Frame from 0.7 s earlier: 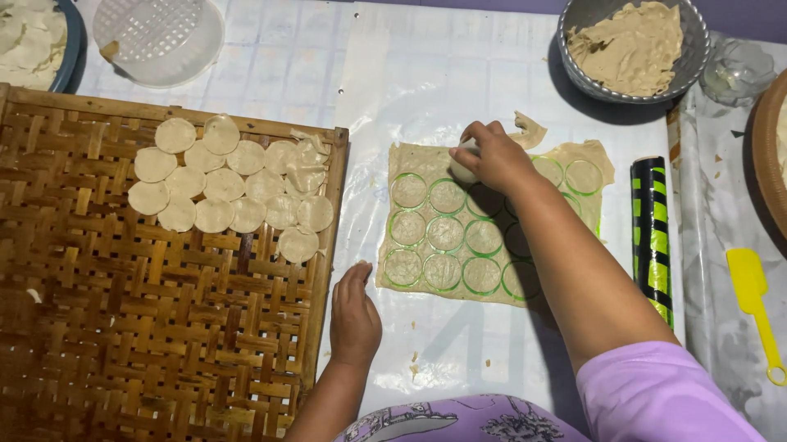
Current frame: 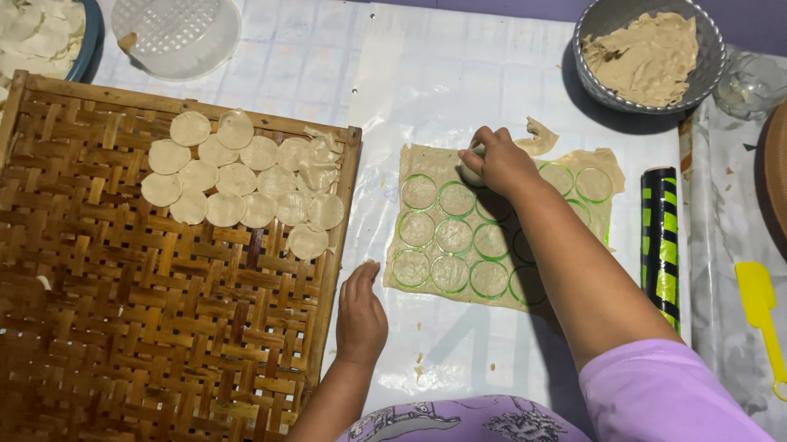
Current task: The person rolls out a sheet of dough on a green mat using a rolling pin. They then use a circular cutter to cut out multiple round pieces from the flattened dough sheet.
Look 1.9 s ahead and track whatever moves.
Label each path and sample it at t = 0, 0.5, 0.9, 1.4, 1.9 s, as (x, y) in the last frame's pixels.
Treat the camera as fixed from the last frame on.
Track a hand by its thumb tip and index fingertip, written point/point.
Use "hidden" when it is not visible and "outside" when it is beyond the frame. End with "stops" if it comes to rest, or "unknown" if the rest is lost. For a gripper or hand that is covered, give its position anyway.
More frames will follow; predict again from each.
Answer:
clear plastic circular cutter: (475, 169) (435, 165) (433, 165) (457, 124) (458, 104)
right hand: (461, 154)/(476, 149) (426, 150)/(437, 140) (420, 153)/(435, 146) (449, 100)/(460, 94) (496, 209)/(503, 181)

